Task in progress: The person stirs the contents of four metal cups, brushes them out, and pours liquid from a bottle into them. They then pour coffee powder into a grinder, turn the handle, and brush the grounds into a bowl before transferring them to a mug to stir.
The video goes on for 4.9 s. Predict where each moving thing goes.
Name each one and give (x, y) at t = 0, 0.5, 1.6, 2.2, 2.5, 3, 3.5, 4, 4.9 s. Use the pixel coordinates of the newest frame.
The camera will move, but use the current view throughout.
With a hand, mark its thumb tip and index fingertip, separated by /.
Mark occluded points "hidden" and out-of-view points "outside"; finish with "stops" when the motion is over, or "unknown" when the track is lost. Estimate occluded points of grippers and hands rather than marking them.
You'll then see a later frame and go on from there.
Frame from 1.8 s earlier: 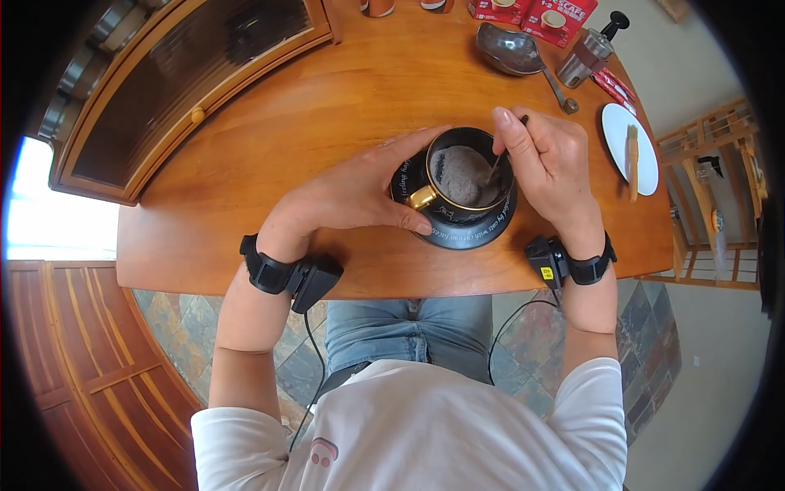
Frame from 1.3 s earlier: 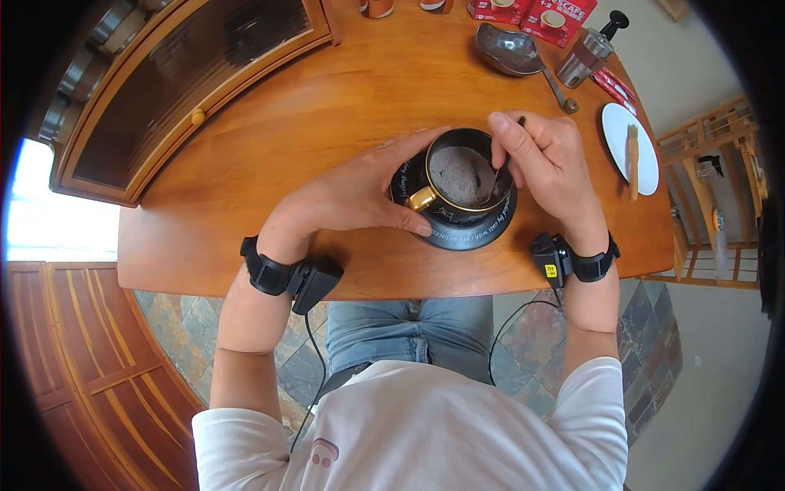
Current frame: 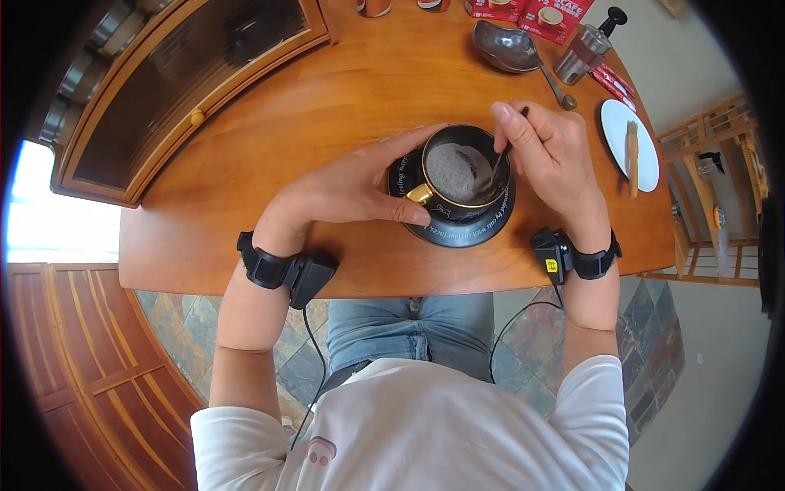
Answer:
small dark stirring spoon: (503, 153) (501, 159) (477, 163) (485, 155) (494, 136) (500, 147) (474, 137) (468, 156) (497, 149)
right hand: (494, 112)/(500, 141) (488, 120)/(498, 156) (479, 140)/(473, 161) (481, 129)/(481, 152) (494, 105)/(497, 132) (495, 109)/(501, 141) (474, 121)/(476, 136) (468, 137)/(468, 156) (488, 123)/(502, 142)

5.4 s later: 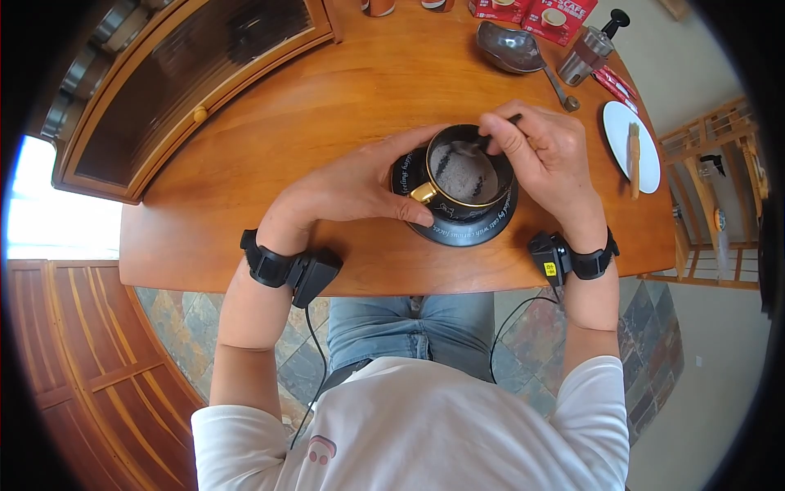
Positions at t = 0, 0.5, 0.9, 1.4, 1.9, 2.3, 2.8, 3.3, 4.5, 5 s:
small dark stirring spoon: (489, 135) (479, 140) (474, 164) (476, 158) (490, 158) (485, 152) (487, 134) (502, 144) (502, 148) (486, 135)
right hand: (487, 120)/(491, 132) (478, 128)/(477, 144) (474, 138)/(475, 164) (481, 134)/(477, 151) (487, 123)/(487, 153) (485, 131)/(482, 157) (487, 116)/(483, 131) (498, 112)/(501, 137) (501, 110)/(503, 143) (493, 115)/(492, 128)

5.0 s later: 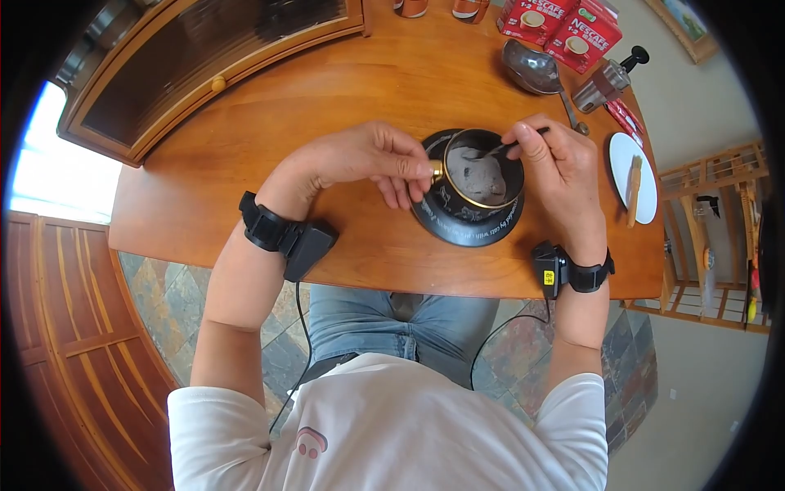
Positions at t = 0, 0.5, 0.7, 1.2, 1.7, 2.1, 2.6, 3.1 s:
small dark stirring spoon: (505, 146) (513, 145) (515, 163) (523, 160) (512, 161) (498, 144) (509, 142) (517, 147)
right hand: (516, 128)/(512, 140) (534, 127)/(519, 142) (534, 137)/(517, 150) (529, 143)/(516, 159) (518, 130)/(504, 158) (512, 123)/(507, 148) (519, 120)/(511, 141) (519, 122)/(518, 145)

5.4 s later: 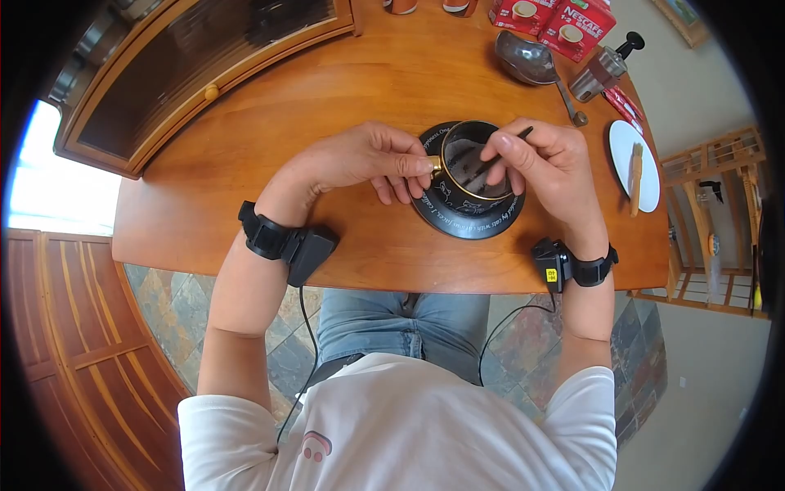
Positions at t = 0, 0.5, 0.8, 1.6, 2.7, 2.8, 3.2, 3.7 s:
small dark stirring spoon: (492, 161) (507, 159) (504, 135) (498, 154) (497, 156) (491, 152) (509, 157) (514, 159)
right hand: (495, 138)/(493, 160) (501, 136)/(501, 152) (502, 125)/(501, 130) (497, 134)/(492, 152) (499, 135)/(492, 153) (497, 135)/(488, 154) (502, 132)/(501, 152) (513, 124)/(514, 139)

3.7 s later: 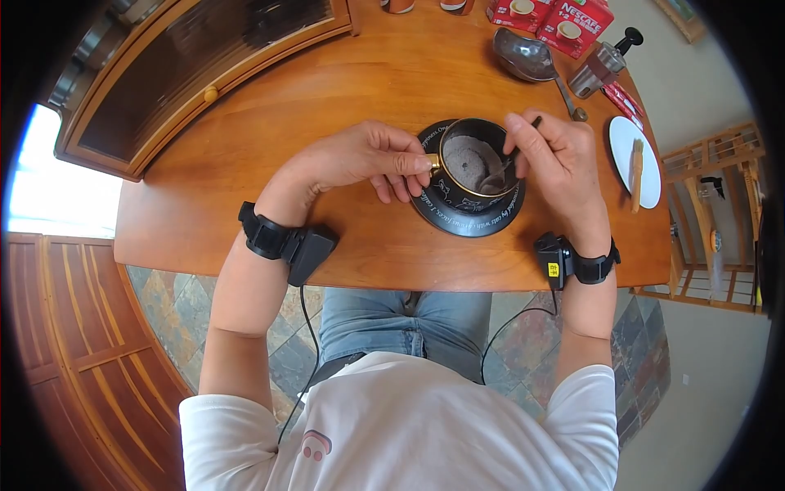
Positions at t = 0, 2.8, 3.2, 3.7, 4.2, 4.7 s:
small dark stirring spoon: (513, 156) (488, 142) (515, 152) (499, 152) (490, 141) (495, 135)
right hand: (510, 121)/(512, 136) (498, 125)/(496, 138) (512, 122)/(518, 143) (502, 125)/(501, 146) (503, 118)/(492, 142) (505, 112)/(502, 136)

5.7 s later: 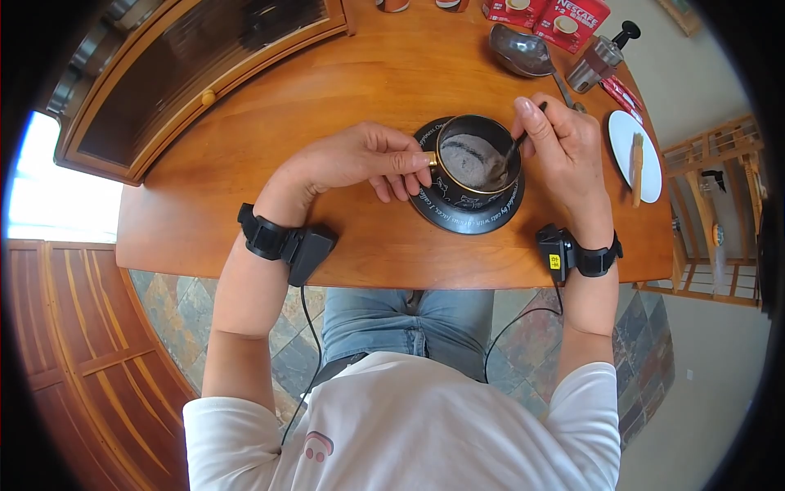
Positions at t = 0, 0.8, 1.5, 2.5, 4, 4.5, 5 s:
small dark stirring spoon: (518, 142) (494, 132) (497, 147) (493, 129) (516, 137) (520, 133) (499, 137)
right hand: (517, 104)/(517, 129) (502, 105)/(496, 137) (499, 115)/(494, 150) (502, 107)/(497, 131) (522, 99)/(518, 126) (519, 98)/(514, 133) (497, 109)/(497, 147)

